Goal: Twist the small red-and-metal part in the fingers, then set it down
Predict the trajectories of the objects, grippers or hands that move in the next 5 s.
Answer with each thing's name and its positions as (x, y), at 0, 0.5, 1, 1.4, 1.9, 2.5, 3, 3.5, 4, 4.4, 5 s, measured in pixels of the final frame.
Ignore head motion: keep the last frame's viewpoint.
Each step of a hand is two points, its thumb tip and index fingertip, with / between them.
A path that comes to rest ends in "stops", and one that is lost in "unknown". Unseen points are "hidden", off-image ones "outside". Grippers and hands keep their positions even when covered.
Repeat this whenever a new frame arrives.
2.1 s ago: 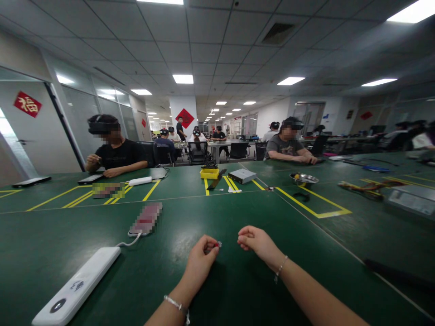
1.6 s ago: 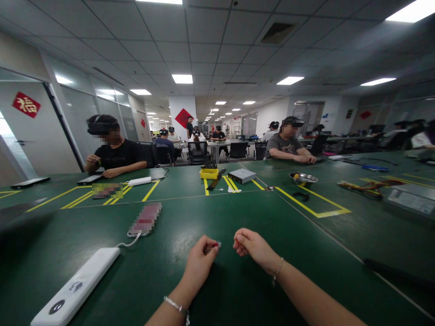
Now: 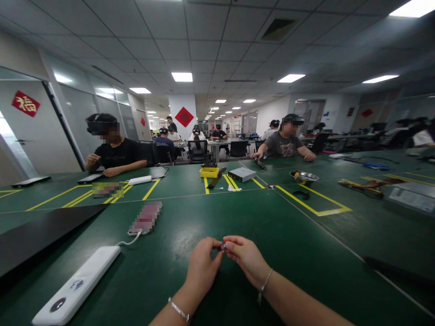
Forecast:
small red-and-metal switch body: (222, 247) (219, 243) (218, 242) (238, 230) (313, 226) (313, 228) (314, 230) hidden hidden hidden hidden
small orange-red cap: (225, 243) (222, 242) (222, 241) (238, 227) (262, 228) (288, 228) (312, 229) stops
left hand: (221, 251)/(222, 249) (219, 248)/(220, 246) (218, 248)/(219, 245) (221, 251)/(218, 241) (212, 247)/(211, 239) (212, 248)/(213, 242) (218, 248)/(221, 242) (218, 247)/(222, 244) (218, 248)/(223, 247) (218, 248)/(223, 247) (221, 253)/(221, 244)
right hand: (225, 244)/(224, 241) (226, 240)/(220, 239) (227, 241)/(221, 238) (239, 227)/(236, 223) (315, 224)/(312, 224) (300, 216)/(301, 212) (221, 271)/(215, 250) (295, 218)/(301, 213) (316, 229)/(311, 225) (315, 228)/(314, 224) (272, 220)/(268, 218)

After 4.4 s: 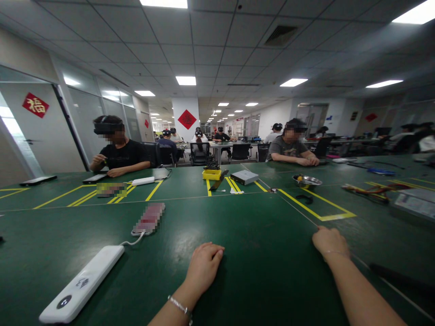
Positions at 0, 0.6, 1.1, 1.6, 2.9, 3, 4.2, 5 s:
small orange-red cap: (316, 233) (316, 233) (316, 233) hidden (229, 249) (231, 247) (228, 246) (226, 246)
right hand: (319, 233)/(317, 229) (274, 224)/(270, 222) (249, 231)/(246, 226) (307, 233)/(302, 232) (231, 254)/(230, 249) (231, 246)/(231, 248) (227, 247)/(227, 245) (226, 246)/(222, 245)

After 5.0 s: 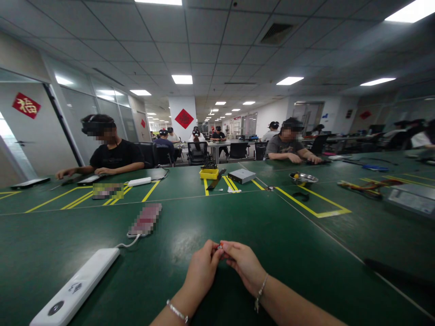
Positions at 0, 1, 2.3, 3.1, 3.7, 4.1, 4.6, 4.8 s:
small red-and-metal switch body: (220, 248) (317, 230) hidden hidden hidden (219, 247) stops
small orange-red cap: (222, 245) (319, 229) hidden hidden (318, 233) (318, 233) hidden hidden
left hand: (221, 250)/(222, 253) (211, 252)/(210, 243) (217, 259)/(219, 247) (216, 259)/(219, 247) (227, 261)/(228, 249) (221, 252)/(223, 251) stops
right hand: (222, 245)/(219, 245) (321, 230)/(315, 229) (304, 223)/(314, 220) (320, 230)/(317, 231) (226, 248)/(225, 248) (243, 236)/(240, 229) (310, 233)/(308, 233) (313, 234)/(310, 235)

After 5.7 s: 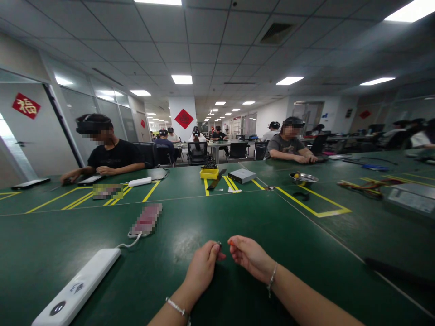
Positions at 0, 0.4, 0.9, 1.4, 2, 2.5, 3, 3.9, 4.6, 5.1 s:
small red-and-metal switch body: (220, 244) (219, 243) (220, 245) (222, 247) (220, 245) (221, 246) (222, 250) (314, 227) (320, 231) (320, 231)
small orange-red cap: (230, 243) (230, 239) (228, 241) (225, 244) (223, 244) (224, 244) (225, 246) hidden (318, 229) (318, 229)
left hand: (218, 245)/(222, 253) (218, 245)/(222, 255) (220, 249)/(221, 249) (222, 250)/(224, 250) (219, 249)/(219, 250) (220, 250)/(220, 251) (220, 255)/(220, 255) (215, 259)/(215, 250) (214, 259)/(216, 246) (216, 261)/(219, 249)
right hand: (232, 238)/(230, 244) (231, 242)/(231, 242) (230, 242)/(228, 240) (227, 245)/(224, 242) (226, 243)/(219, 242) (224, 245)/(220, 242) (225, 245)/(224, 245) (316, 227)/(312, 226) (273, 220)/(273, 213) (246, 239)/(241, 227)

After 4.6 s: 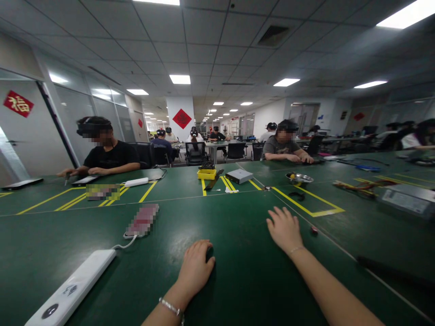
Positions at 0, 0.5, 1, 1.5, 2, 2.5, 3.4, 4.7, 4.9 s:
small red-and-metal switch body: (314, 231) (314, 231) hidden hidden hidden (221, 253) (218, 247) stops
small orange-red cap: (315, 229) (315, 229) (315, 229) (315, 229) (315, 229) (315, 229) hidden (232, 236) (233, 235)
right hand: (269, 220)/(269, 213) (242, 239)/(238, 227) (309, 226)/(310, 226) (310, 228)/(308, 226) (260, 225)/(258, 224) (229, 240)/(228, 243) (277, 223)/(274, 224) (234, 238)/(233, 240) (236, 237)/(234, 238)

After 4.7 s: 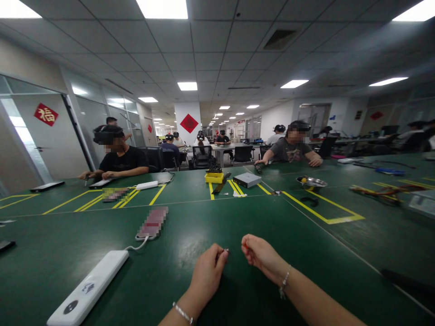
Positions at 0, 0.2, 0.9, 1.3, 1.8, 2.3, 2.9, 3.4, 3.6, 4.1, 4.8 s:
right hand: (244, 244)/(243, 246) (246, 243)/(244, 244) (240, 239)/(241, 245) (239, 240)/(240, 246) (237, 248)/(238, 246) (236, 245)/(236, 250) (236, 244)/(237, 249) (237, 247)/(238, 248) stops

